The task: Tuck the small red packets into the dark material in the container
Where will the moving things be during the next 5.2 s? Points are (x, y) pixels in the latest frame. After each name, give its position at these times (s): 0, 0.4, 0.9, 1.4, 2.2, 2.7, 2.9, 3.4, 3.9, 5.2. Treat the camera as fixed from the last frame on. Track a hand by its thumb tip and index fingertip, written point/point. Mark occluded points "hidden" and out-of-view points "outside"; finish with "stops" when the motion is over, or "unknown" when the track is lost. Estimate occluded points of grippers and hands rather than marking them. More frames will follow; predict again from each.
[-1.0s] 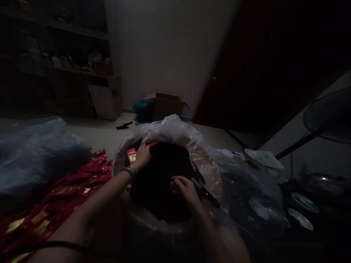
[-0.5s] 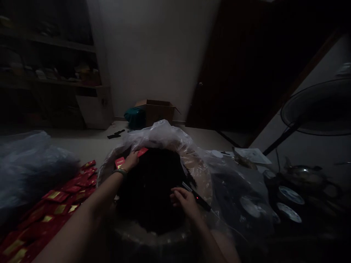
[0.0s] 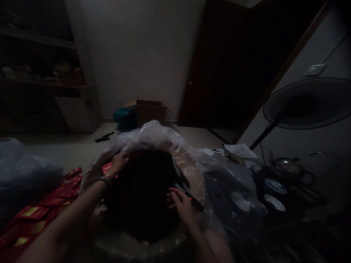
small red foil packet with gold label: (133, 156) (153, 199) (147, 218) (144, 220) (149, 213) (149, 208) (152, 210) (154, 213) (155, 214) (109, 204)
left hand: (130, 159)/(131, 158) (144, 206)/(145, 201) (149, 204)/(151, 201) (149, 206)/(152, 205) (152, 201)/(154, 205) (149, 201)/(150, 202) (150, 205)/(152, 205) (152, 208)/(154, 210) (152, 214)/(156, 201) (116, 203)/(108, 192)
right hand: (171, 191)/(168, 188) (162, 193)/(161, 178) (159, 202)/(156, 189) (154, 202)/(157, 197) (159, 203)/(152, 203) (148, 214)/(148, 212) (147, 215)/(150, 217) (147, 220)/(149, 230) (155, 205)/(148, 212) (116, 228)/(114, 204)

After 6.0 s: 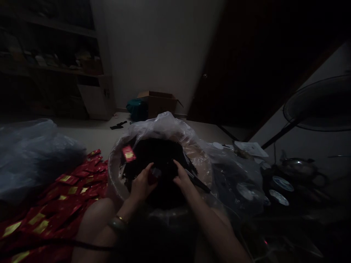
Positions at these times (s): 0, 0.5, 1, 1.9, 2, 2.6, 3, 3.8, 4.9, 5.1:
small red foil packet with gold label: (154, 175) (158, 176) (157, 177) (158, 182) (159, 182) (150, 184) (142, 186) (143, 179) (152, 181) (153, 180)
left hand: (154, 181)/(152, 164) (157, 182)/(158, 168) (156, 183)/(156, 170) (155, 192)/(157, 180) (156, 192)/(157, 181) (152, 187)/(150, 172) (143, 190)/(144, 176) (143, 185)/(143, 172) (151, 186)/(151, 182) (155, 185)/(153, 181)
right hand: (172, 160)/(167, 161) (175, 155)/(168, 156) (162, 172)/(159, 166) (162, 176)/(162, 182) (162, 176)/(163, 182) (151, 178)/(147, 180) (141, 175)/(134, 167) (153, 165)/(149, 161) (167, 171)/(162, 169) (160, 180)/(158, 175)

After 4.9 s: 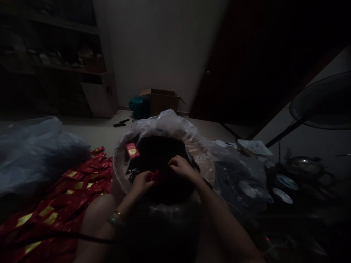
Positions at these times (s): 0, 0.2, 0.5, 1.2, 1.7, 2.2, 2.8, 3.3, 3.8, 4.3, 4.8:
small red foil packet with gold label: (155, 177) (157, 176) (157, 185) (159, 187) (158, 184) (158, 183) (159, 184) (161, 183) (161, 180) (165, 186) (167, 186)
black handheld heat sealer: (205, 182) (205, 182) (205, 182) (205, 182) (205, 182) (205, 182) (205, 182) (205, 182) (200, 177) (183, 180) (180, 177)
left hand: (155, 182)/(155, 178) (158, 181)/(156, 177) (158, 176)/(157, 177) (160, 174)/(157, 178) (161, 177)/(159, 177) (162, 172)/(158, 172) (162, 173)/(161, 172) (168, 181)/(166, 174) (169, 182)/(166, 179) (171, 189)/(170, 187) (172, 190)/(173, 187)
right hand: (170, 167)/(165, 165) (164, 176)/(161, 171) (163, 182)/(161, 181) (163, 171)/(164, 166) (161, 174)/(162, 169) (163, 172)/(168, 167) (163, 173)/(165, 173) (166, 169)/(168, 171) (188, 172)/(189, 165) (169, 177)/(167, 174) (170, 179)/(168, 172)

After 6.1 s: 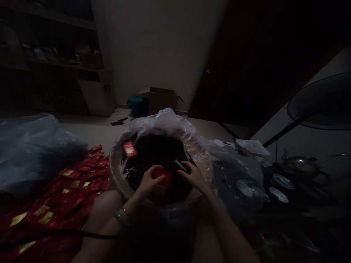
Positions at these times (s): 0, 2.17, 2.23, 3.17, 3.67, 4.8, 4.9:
small red foil packet with gold label: (129, 149) hidden (143, 145) (161, 174) (163, 174) (165, 180) (164, 183)
black handheld heat sealer: (187, 172) (197, 180) stops
right hand: (178, 172)/(178, 165) (151, 164)/(149, 158) (154, 156)/(153, 146) (166, 167)/(167, 164) (164, 170)/(166, 171) (165, 179)/(161, 177) (163, 181)/(159, 181)

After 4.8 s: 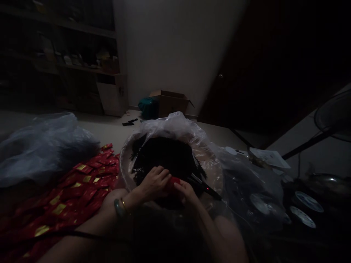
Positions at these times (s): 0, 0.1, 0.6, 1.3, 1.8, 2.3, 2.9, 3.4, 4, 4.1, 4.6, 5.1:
small red foil packet with gold label: (173, 184) (172, 187) (167, 187) (163, 182) (154, 178) (131, 159) (129, 158) (166, 168) (169, 171) (169, 172) (153, 165) (152, 170)
left hand: (168, 190)/(170, 180) (168, 192)/(170, 183) (164, 189)/(165, 183) (162, 189)/(164, 176) (149, 182)/(153, 176) (133, 163)/(129, 154) (130, 162)/(127, 153) (164, 174)/(164, 164) (170, 176)/(169, 167) (170, 177)/(168, 167) (156, 167)/(153, 158) (154, 174)/(153, 164)
right hand: (173, 183)/(169, 181) (172, 185)/(167, 185) (167, 179)/(164, 186) (167, 175)/(160, 177) (159, 165)/(148, 181) (138, 140)/(142, 137) (135, 162)/(131, 156) (177, 161)/(177, 156) (177, 165)/(173, 157) (175, 165)/(169, 160) (160, 191)/(156, 169) (174, 171)/(169, 169)

